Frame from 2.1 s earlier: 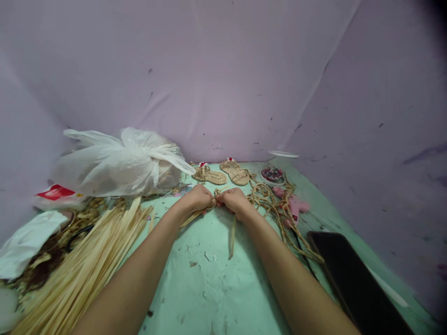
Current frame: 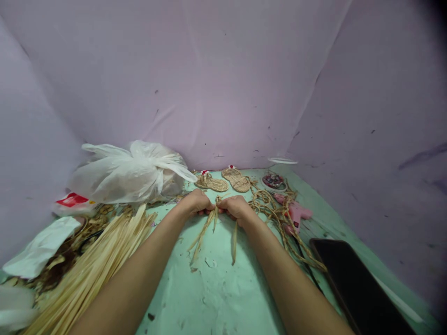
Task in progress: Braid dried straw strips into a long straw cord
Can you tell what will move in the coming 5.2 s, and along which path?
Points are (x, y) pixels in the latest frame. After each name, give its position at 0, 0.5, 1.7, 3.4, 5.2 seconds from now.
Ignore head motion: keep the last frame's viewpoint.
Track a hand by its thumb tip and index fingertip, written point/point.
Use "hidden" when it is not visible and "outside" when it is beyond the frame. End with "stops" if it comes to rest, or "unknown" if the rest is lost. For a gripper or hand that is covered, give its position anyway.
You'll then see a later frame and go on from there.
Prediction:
braided straw cord: (217, 206) (218, 205) (218, 204) (216, 203) (225, 210)
dried straw strip: (202, 233) (221, 233) (240, 224) hidden hidden
left hand: (214, 209)/(211, 211) (220, 207)/(213, 209) (215, 206)/(217, 206) (217, 209)/(212, 208) (220, 220)/(219, 216)

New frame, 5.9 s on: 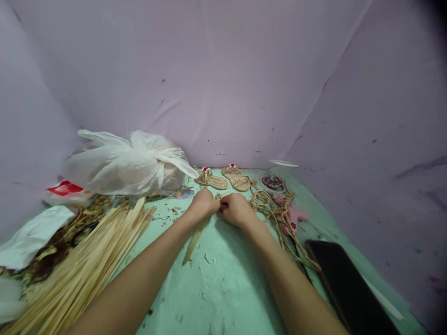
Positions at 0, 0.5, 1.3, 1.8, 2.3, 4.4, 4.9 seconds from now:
left hand: (216, 206)/(213, 207) (215, 209)/(212, 205) (216, 207)/(208, 204) (209, 211)/(206, 211) (218, 210)/(216, 209) (217, 212)/(213, 212) (209, 212)/(208, 215)
right hand: (225, 210)/(221, 212) (216, 215)/(216, 213) (215, 207)/(214, 209) (216, 208)/(217, 211) stops

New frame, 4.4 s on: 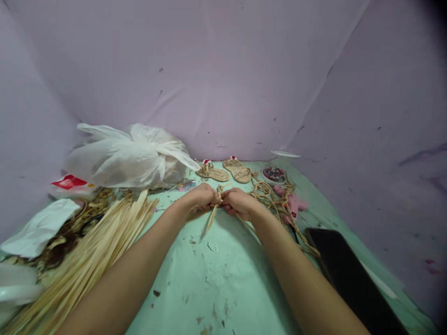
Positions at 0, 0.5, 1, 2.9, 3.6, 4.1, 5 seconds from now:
left hand: (218, 203)/(215, 203) (211, 203)/(209, 206) (219, 209)/(219, 210) (221, 200)/(213, 201) (216, 201)/(213, 205) (231, 204)/(226, 211) (214, 196)/(213, 199)

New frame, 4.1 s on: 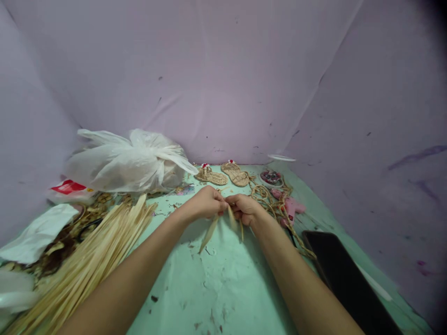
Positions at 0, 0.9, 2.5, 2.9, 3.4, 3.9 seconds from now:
left hand: (228, 208)/(224, 215) (213, 199)/(211, 202) (213, 201)/(204, 199) (218, 204)/(209, 203) (214, 211)/(210, 210) unknown
right hand: (225, 202)/(231, 202) (223, 205)/(223, 207) (236, 193)/(234, 191) (219, 203)/(219, 205) (217, 208)/(221, 210) (221, 210)/(225, 207)

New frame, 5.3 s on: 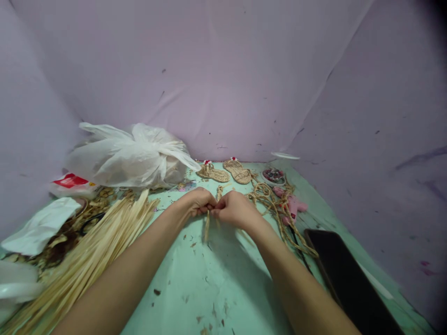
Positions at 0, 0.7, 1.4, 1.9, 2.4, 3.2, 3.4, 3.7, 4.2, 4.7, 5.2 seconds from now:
long dried straw strip: hidden hidden hidden hidden hidden hidden hidden hidden (137, 232) (180, 227) (187, 236)
right hand: (217, 212)/(220, 212) (219, 208)/(222, 210) (220, 208)/(219, 208) (225, 214)/(222, 212) (213, 223)/(212, 219) (218, 211)/(219, 213) stops

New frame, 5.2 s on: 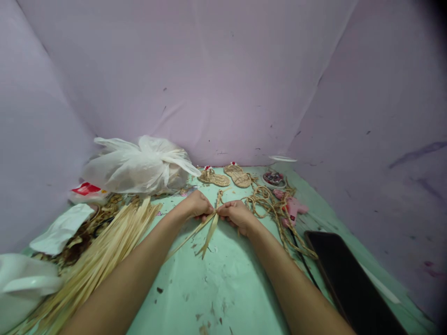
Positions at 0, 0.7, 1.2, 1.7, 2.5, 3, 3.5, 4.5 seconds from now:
long dried straw strip: (189, 238) (185, 268) (215, 268) (265, 265) hidden hidden (242, 241) (233, 269)
left hand: (214, 211)/(213, 213) (216, 214)/(212, 215) (225, 209)/(216, 210) (221, 214)/(221, 216) (218, 217)/(216, 215) (215, 213)/(210, 213) (215, 214)/(214, 215) (224, 227)/(226, 225)
right hand: (218, 213)/(219, 215) (219, 214)/(217, 214) (222, 213)/(220, 212) (222, 214)/(222, 215) (226, 213)/(226, 216) (214, 223)/(212, 223) (219, 209)/(218, 214) (222, 216)/(222, 216)

